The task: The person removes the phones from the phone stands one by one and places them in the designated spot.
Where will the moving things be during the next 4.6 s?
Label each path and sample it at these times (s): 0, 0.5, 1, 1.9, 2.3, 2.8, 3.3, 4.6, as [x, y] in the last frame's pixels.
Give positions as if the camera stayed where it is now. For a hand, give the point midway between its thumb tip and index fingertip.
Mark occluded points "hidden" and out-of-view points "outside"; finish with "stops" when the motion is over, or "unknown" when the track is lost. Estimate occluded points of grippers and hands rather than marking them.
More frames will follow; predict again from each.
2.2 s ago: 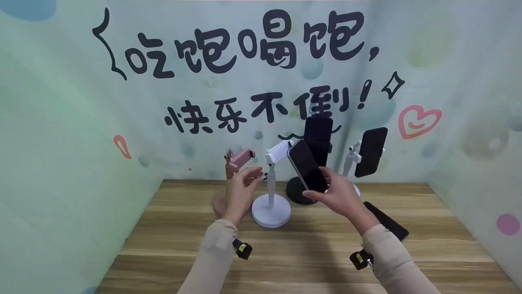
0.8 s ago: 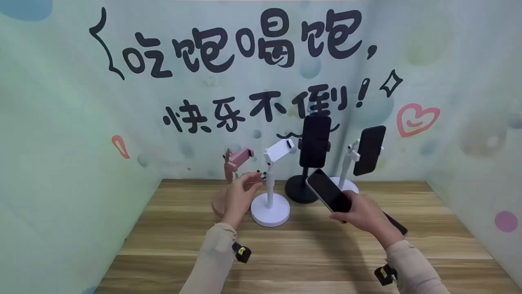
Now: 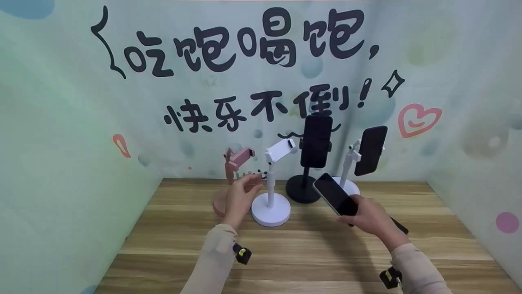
black phone with silver edge: [335, 196] [339, 199] [341, 201] [347, 207] [348, 208] [349, 211] [353, 217] [357, 226]
left hand: [260, 175] [259, 176] [259, 177] [260, 179] [259, 180] [259, 181] [259, 185] [257, 189]
right hand: [340, 205] [343, 209] [346, 211] [353, 217] [355, 218] [359, 223] [364, 229] [369, 235]

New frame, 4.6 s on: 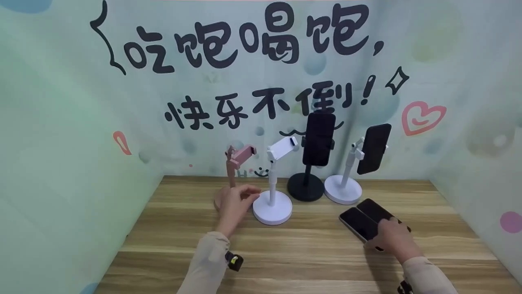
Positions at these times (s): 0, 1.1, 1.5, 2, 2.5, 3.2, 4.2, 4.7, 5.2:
black phone with silver edge: [361, 225] [362, 226] [376, 228] stops
left hand: [258, 187] [265, 196] [267, 200] [271, 208] [272, 216] [272, 222] unknown
right hand: [371, 234] [372, 228] [367, 221] [359, 217] [351, 216] [338, 213] [331, 204] [325, 196] [321, 189]

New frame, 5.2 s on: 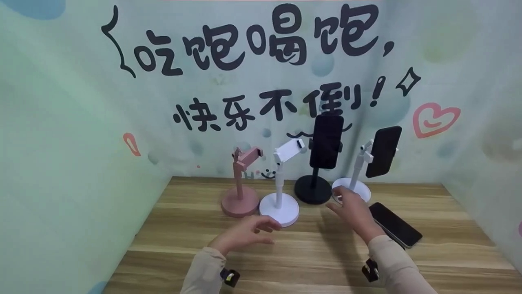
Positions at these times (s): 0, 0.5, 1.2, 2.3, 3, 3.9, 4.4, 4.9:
right hand: [329, 192] [325, 187] [320, 188] [318, 179] [316, 172] [312, 163] [313, 161] [315, 159]

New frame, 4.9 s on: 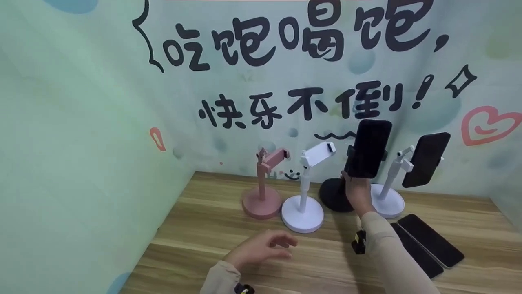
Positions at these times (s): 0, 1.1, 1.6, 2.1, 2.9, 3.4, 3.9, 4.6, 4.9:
black phone stand: [343, 181] [342, 208] [332, 221] [326, 219] [326, 219] [328, 214] [331, 205] stops
all-black phone: [369, 149] [384, 182] [376, 192] [366, 192] [363, 193] [362, 193] [361, 193] [362, 188] [361, 187]
left hand: [293, 241] [293, 237] [293, 237] [295, 236] [323, 233] [341, 215] [355, 204] [363, 195] [359, 193]
right hand: [344, 162] [333, 206] [322, 224] [317, 223] [320, 222] [336, 218] [364, 201] stops

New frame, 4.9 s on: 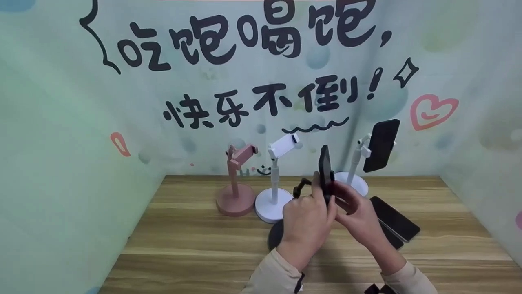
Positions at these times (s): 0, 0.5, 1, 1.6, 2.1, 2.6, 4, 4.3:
black phone stand: [297, 194] [297, 194] [296, 196] [297, 195] [295, 204] [295, 210] stops
all-black phone: [325, 176] [327, 176] [330, 179] [334, 193] [335, 196] [337, 199] [346, 213] [342, 220]
left hand: [322, 181] [323, 185] [327, 185] [320, 187] [297, 188] [287, 201] [297, 218] [297, 219]
right hand: [327, 189] [328, 188] [330, 191] [332, 198] [333, 202] [336, 206] [348, 219] [349, 230]

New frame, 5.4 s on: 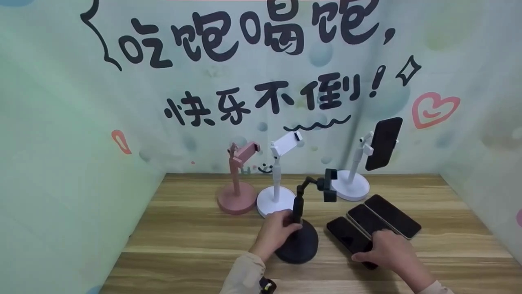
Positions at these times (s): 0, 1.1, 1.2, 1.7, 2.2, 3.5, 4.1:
left hand: [300, 216] [299, 216] [299, 217] [299, 216] [296, 218] [282, 224] [280, 225]
right hand: [363, 251] [362, 247] [361, 246] [362, 241] [354, 241] [320, 223] [306, 218]

